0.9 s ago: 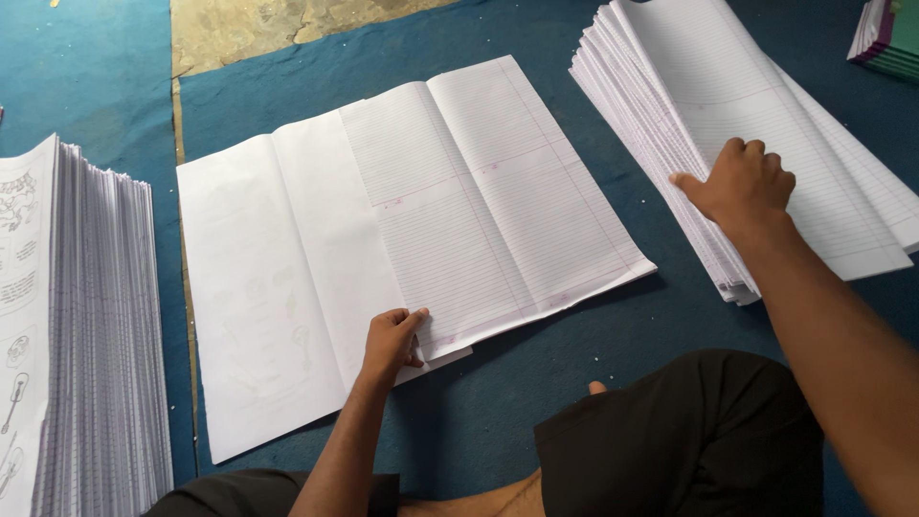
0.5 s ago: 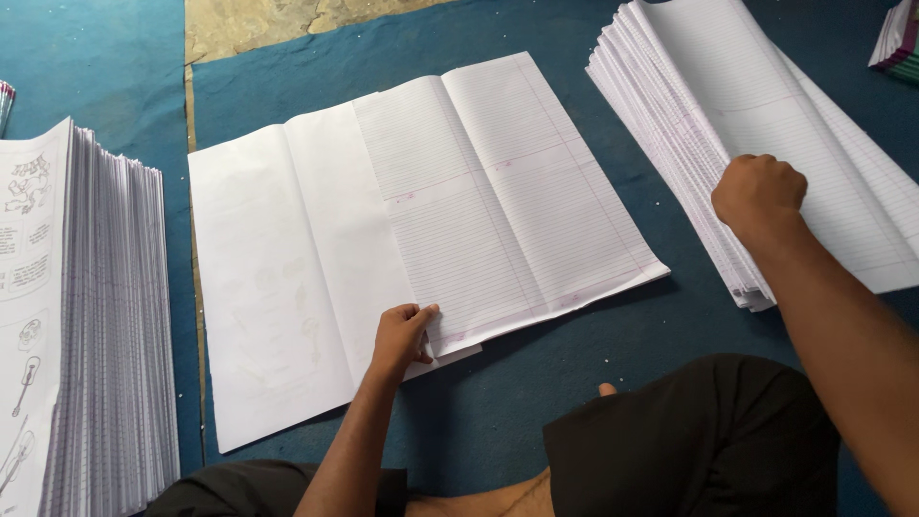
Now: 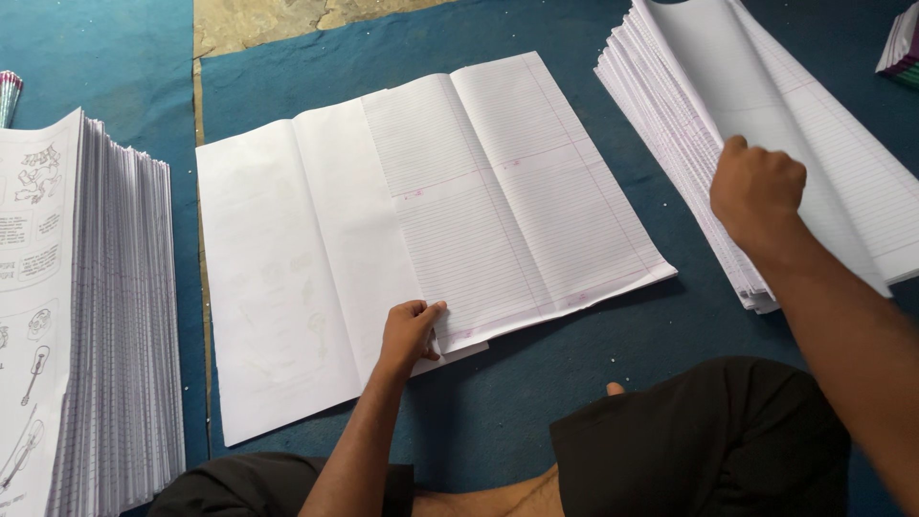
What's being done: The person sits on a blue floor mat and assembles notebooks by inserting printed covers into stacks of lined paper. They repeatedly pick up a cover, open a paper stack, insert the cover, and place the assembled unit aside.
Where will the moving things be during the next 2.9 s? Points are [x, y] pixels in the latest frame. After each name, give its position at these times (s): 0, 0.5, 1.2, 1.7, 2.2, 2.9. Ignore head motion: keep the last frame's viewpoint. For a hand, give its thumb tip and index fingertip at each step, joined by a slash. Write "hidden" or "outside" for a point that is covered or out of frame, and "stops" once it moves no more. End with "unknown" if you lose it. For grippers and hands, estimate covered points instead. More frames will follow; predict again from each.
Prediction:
folded section of lined paper: [750, 126] [612, 126] [558, 166] [565, 169] stops
right hand: [725, 185]/[749, 168] [652, 113]/[667, 71] [594, 171]/[595, 158] [600, 176]/[601, 163] [602, 181]/[609, 168] [609, 192]/[614, 182]

